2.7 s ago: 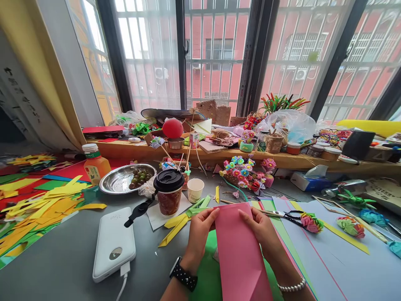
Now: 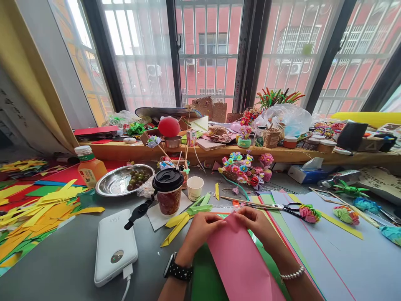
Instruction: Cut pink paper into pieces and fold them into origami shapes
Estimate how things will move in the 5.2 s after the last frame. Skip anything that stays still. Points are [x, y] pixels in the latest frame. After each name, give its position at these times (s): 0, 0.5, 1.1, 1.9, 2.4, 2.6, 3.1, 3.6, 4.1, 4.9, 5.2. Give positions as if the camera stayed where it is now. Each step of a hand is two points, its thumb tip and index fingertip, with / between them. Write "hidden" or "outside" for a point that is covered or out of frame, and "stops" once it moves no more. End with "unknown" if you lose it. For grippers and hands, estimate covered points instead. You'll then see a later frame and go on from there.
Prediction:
pink paper sheet: [240, 261] [241, 251] [242, 242] [237, 240] [238, 225] [232, 217] [233, 213] [233, 210] [234, 211] [231, 199] [233, 197]
left hand: [225, 221]/[227, 225] [220, 212]/[220, 214] [223, 211]/[225, 211] [215, 206]/[217, 206] [221, 212]/[220, 216] [216, 207]/[217, 208] [222, 212]/[220, 214] [222, 212]/[222, 215] [222, 211]/[222, 217] [227, 217]/[225, 222] [234, 230]/[233, 228]
right hand: [236, 214]/[236, 219] [237, 226]/[239, 230] [244, 210]/[242, 213] [242, 214]/[243, 218] [246, 207]/[244, 208] [244, 210]/[241, 212] [244, 209]/[243, 211] [239, 214]/[236, 215] [239, 213]/[237, 214] [239, 212]/[237, 213] [240, 211]/[239, 210]

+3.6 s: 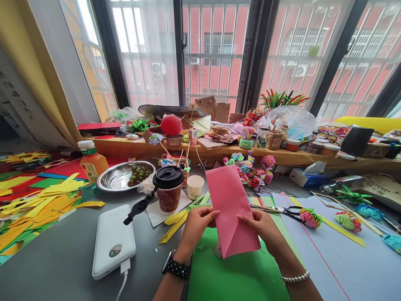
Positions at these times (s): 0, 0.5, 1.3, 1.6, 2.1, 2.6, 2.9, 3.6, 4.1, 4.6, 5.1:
pink paper sheet: [232, 211] [233, 211] [231, 199] [234, 197] [234, 198] [233, 198] [232, 195] [229, 188] [231, 191] [237, 201] [237, 202]
left hand: [221, 212]/[221, 215] [222, 212]/[222, 218] [226, 217]/[224, 223] [234, 231]/[232, 229] [234, 231]/[233, 228] [233, 230]/[231, 227] [226, 223]/[224, 223] [221, 213]/[219, 219] [217, 210]/[217, 210] [222, 217]/[220, 221] [222, 217]/[222, 219]
right hand: [239, 215]/[236, 216] [239, 214]/[237, 215] [238, 213]/[237, 214] [240, 212]/[238, 212] [239, 211]/[238, 209] [239, 211]/[237, 211] [242, 212]/[240, 214] [241, 214]/[242, 219] [244, 212]/[243, 219] [245, 212]/[239, 211] [241, 213]/[238, 210]

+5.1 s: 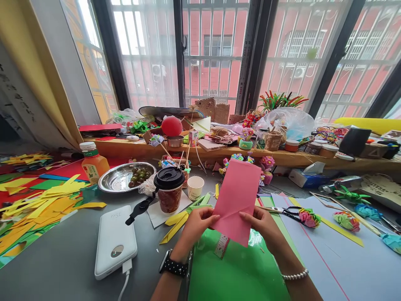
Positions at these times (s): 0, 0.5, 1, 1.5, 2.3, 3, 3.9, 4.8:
pink paper sheet: [237, 201] [236, 203] [238, 195] [241, 197] [232, 192] [231, 254] [238, 261] [242, 261]
left hand: [222, 217]/[222, 218] [225, 219]/[224, 220] [226, 210]/[224, 205] [231, 214]/[227, 209] [227, 211]/[222, 204] [219, 207]/[222, 206] [220, 209]/[223, 209] [221, 225]/[221, 228]
right hand: [241, 212]/[238, 209] [244, 210]/[240, 208] [240, 209]/[236, 206] [248, 204]/[247, 202] [287, 195]/[280, 195] [238, 230]/[231, 226] [243, 213]/[236, 213] [237, 214]/[236, 220]

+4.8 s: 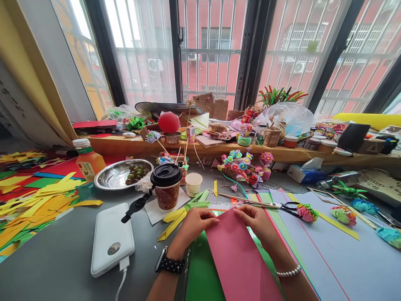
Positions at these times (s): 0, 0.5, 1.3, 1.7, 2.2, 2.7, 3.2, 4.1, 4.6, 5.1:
pink paper sheet: [239, 258] [238, 259] [234, 258] [232, 252] [237, 246] [244, 260] [239, 257] [235, 254] [232, 259] [245, 252]
left hand: [219, 221]/[219, 225] [219, 223]/[217, 226] [212, 210]/[211, 215] [209, 208]/[207, 213] [211, 207]/[207, 213] [223, 222]/[223, 220] [221, 223]/[223, 227] [220, 224]/[222, 226] [218, 224]/[219, 228] [209, 215]/[208, 220]
right hand: [235, 210]/[234, 217] [231, 220]/[231, 225] [245, 231]/[244, 239] [264, 235]/[263, 243] [264, 218]/[261, 220] [237, 222]/[234, 229] [246, 226]/[246, 233] [238, 223]/[232, 227] [233, 226]/[230, 230] [247, 221]/[246, 228]

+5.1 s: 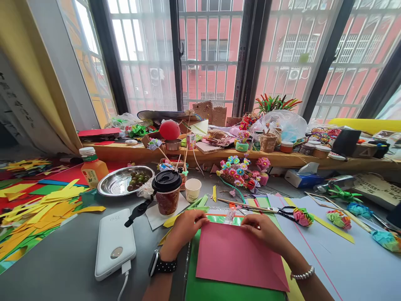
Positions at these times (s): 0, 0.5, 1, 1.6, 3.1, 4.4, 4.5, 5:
pink paper sheet: [241, 255] [234, 267] [225, 253] [238, 253] [243, 249] [247, 244] [249, 242] [240, 244]
left hand: [207, 220]/[207, 225] [226, 233]/[229, 234] [215, 224]/[218, 228] [205, 218]/[207, 222] [209, 219]/[213, 222] [202, 214]/[204, 218] [201, 210]/[204, 212] [214, 221]/[216, 225]
right hand: [243, 225]/[242, 232] [236, 232]/[232, 238] [252, 212]/[250, 213] [244, 224]/[242, 229] [244, 223]/[240, 228] [252, 219]/[247, 223] [252, 219]/[247, 222] [266, 209]/[262, 210]

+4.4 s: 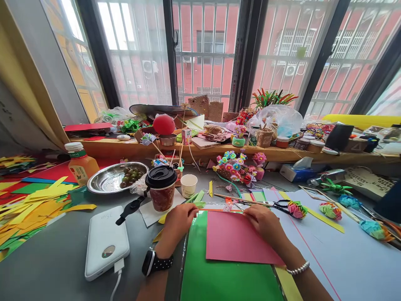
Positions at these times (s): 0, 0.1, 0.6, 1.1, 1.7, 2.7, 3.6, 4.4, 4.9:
pink paper sheet: [243, 237] [244, 236] [236, 238] [243, 241] [232, 231] [243, 203] [228, 216] [226, 238] [222, 224]
left hand: [197, 209]/[200, 213] [196, 206]/[199, 208] [210, 216]/[212, 220] [203, 210]/[206, 214] [207, 210]/[209, 214] [201, 197]/[202, 197] [222, 212]/[226, 203] [226, 224]/[214, 191] unknown
right hand: [247, 213]/[243, 217] [248, 213]/[243, 217] [262, 203]/[258, 204] [244, 214]/[241, 219] [258, 206]/[254, 208] [259, 198]/[256, 201] [234, 215]/[227, 200] [229, 240]/[221, 204] [243, 230]/[232, 196]

